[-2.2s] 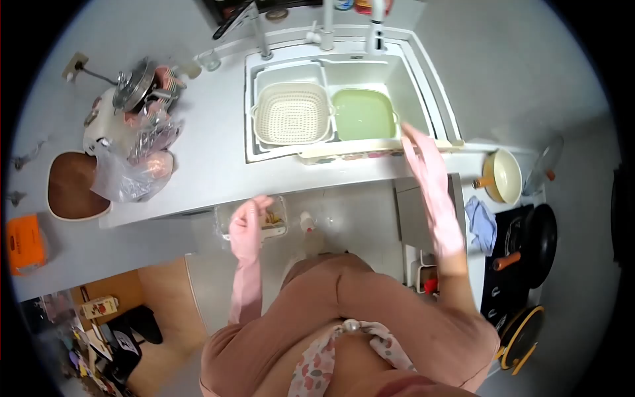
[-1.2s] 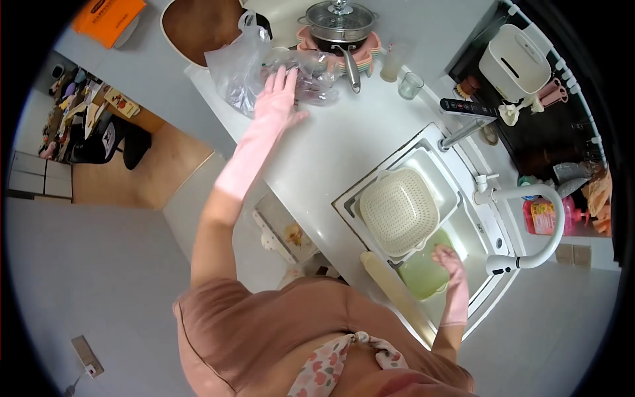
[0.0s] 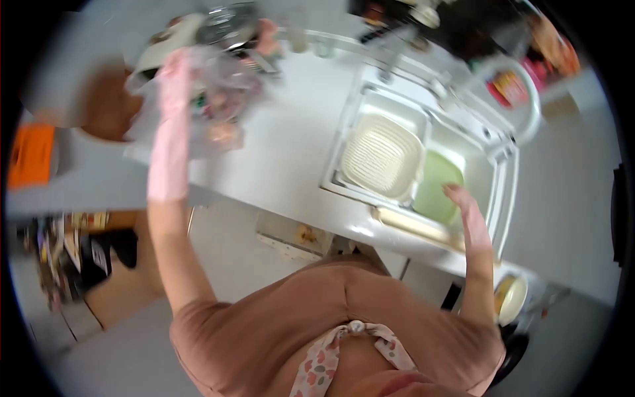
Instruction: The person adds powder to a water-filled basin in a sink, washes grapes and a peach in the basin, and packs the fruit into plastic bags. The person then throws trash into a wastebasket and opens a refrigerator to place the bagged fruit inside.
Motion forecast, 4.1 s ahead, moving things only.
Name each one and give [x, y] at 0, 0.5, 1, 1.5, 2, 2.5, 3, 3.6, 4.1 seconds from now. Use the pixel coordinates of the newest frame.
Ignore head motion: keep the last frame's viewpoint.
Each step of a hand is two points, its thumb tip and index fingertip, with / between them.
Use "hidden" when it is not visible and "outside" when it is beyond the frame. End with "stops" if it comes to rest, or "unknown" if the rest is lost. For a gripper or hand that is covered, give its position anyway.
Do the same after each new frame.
small clear plastic bag: [220, 87] [256, 116] [319, 132] [458, 181] [471, 193] [465, 195] [469, 201] [500, 194] [509, 201]
left hand: [184, 56]/[189, 57] [181, 68]/[184, 62] [260, 87]/[260, 73] [472, 159]/[477, 158] [483, 168]/[486, 169] [438, 179]/[440, 180] [437, 190]/[435, 194] [439, 182]/[434, 181] [461, 208]/[460, 173]
right hand: [444, 188]/[447, 183] [423, 189]/[424, 189] [427, 202]/[428, 194] [463, 198]/[447, 187] [473, 203]/[471, 197] [499, 206]/[498, 205] [507, 193]/[504, 190] [529, 183]/[526, 178] [541, 177]/[536, 175]

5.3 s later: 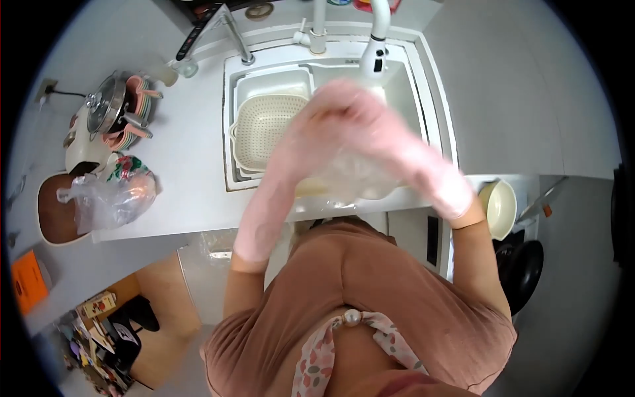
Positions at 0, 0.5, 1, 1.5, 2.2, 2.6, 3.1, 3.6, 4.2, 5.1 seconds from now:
small clear plastic bag: [355, 173] [175, 246] [175, 256] [162, 257] [94, 266] [103, 213] [101, 228] [101, 228] [101, 228] [96, 218]
left hand: [334, 139]/[336, 109] [163, 244]/[154, 239] [170, 250]/[162, 250] [150, 259]/[149, 260] [91, 280]/[91, 276] [110, 224]/[101, 227] [93, 241]/[88, 242] [82, 249]/[81, 245] [74, 252]/[71, 253] [104, 222]/[99, 219]
right hand: [316, 131]/[304, 123] [344, 104]/[343, 90] [369, 103]/[367, 104] [362, 107]/[366, 100] [333, 126]/[339, 107] [311, 171]/[329, 149] [299, 168]/[312, 146] [315, 168]/[336, 148] [349, 151]/[361, 137] [323, 160]/[335, 141]

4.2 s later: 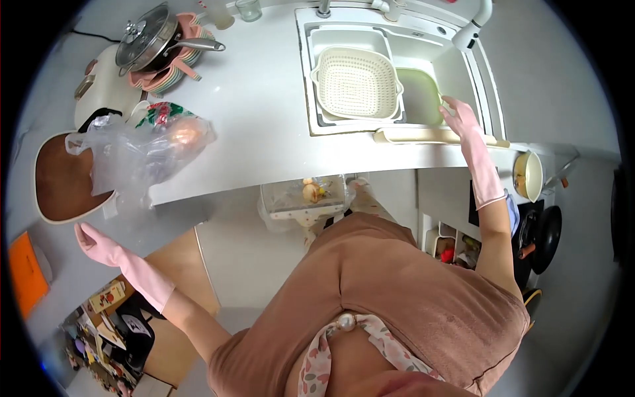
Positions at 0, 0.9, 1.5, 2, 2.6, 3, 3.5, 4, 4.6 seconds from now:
small clear plastic bag: [127, 197] [115, 180] [114, 186] stops
left hand: [86, 221]/[81, 224] [124, 186]/[116, 184] [73, 223]/[68, 227] [345, 106]/[335, 120] [332, 105]/[325, 105] [331, 105]/[322, 104] [335, 101]/[325, 101] [335, 94]/[318, 93] [390, 80]/[378, 73]
right hand: [441, 107]/[446, 98] [424, 111]/[430, 97] [410, 94]/[410, 86] [359, 86]/[347, 74] [347, 85]/[333, 79] [350, 106]/[337, 99] [366, 100]/[356, 95] [409, 92]/[412, 84] [408, 94]/[401, 92]

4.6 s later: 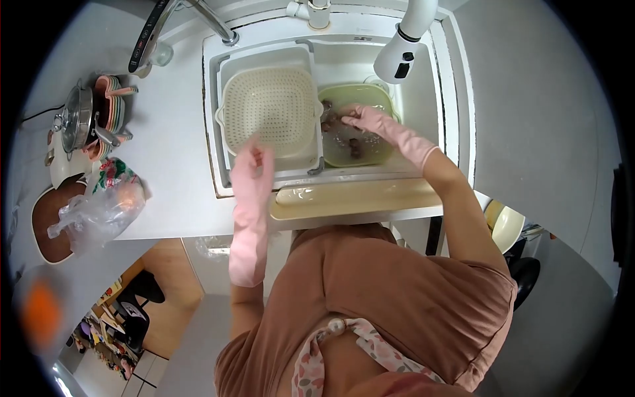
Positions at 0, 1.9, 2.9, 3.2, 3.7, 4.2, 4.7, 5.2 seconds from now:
handful of reddish-purple fruit: [333, 121] [370, 127] [275, 124] stops
handful of reddish-purple fruit: hidden hidden hidden hidden hidden [359, 135] [364, 129] [289, 117]
left hand: [271, 148]/[263, 135] [367, 131]/[362, 106] [337, 157]/[340, 152] [342, 124]/[338, 106] [352, 131]/[345, 134] [356, 121]/[359, 128] [366, 127]/[360, 128] [276, 91]/[294, 106]
right hand: [345, 122]/[341, 117] [369, 103]/[362, 103] [366, 104]/[366, 94] [354, 116]/[352, 112] [350, 133]/[349, 131] [357, 120]/[352, 122] [365, 118]/[357, 113] [280, 109]/[271, 106]

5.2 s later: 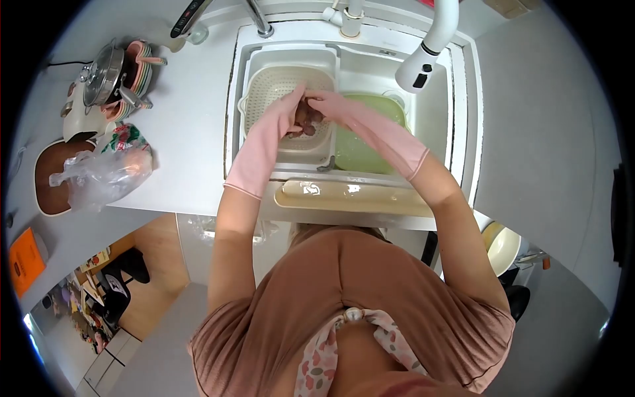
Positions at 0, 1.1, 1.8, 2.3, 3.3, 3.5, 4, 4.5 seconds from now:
large translucent shopping bag with green print: [111, 169] [111, 169] [111, 169] [111, 169] [111, 169] [111, 169] [124, 170] [121, 178]
handful of reddish-purple fruit: [307, 115] [298, 103] stops
left hand: [302, 85]/[316, 102] [362, 150]/[360, 143] [366, 138]/[363, 139] [355, 144]/[352, 142] [135, 227]/[137, 216] [102, 228]/[90, 229] [105, 221]/[107, 223] [111, 198]/[114, 200]
right hand: [302, 102]/[294, 99] [375, 154]/[371, 151] [381, 137]/[380, 131] [389, 118]/[384, 117] [162, 155]/[159, 127] [99, 206]/[82, 178] [134, 177]/[134, 178] [83, 204]/[81, 208]

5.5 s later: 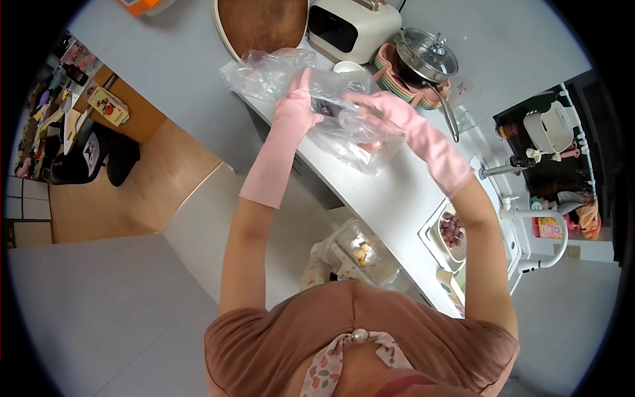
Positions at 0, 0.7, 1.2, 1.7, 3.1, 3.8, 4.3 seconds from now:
large translucent shopping bag with green print: [349, 125] [356, 113] [359, 114] [371, 119] [346, 115] [369, 126] [379, 124]
clear bag of dark grapes: [328, 110] [328, 110] [328, 110] [328, 110] [330, 113] [362, 111] [398, 132]
left hand: [318, 122]/[306, 71] [320, 102]/[319, 101] [349, 77]/[353, 66] [355, 152]/[364, 144] [325, 145]/[292, 92] [345, 159]/[307, 104] [358, 137]/[313, 90]
right hand: [366, 116]/[347, 98] [373, 104]/[374, 102] [368, 89]/[368, 75] [380, 102]/[379, 90] [324, 99]/[326, 80] [370, 81]/[371, 80] [428, 107]/[426, 108]

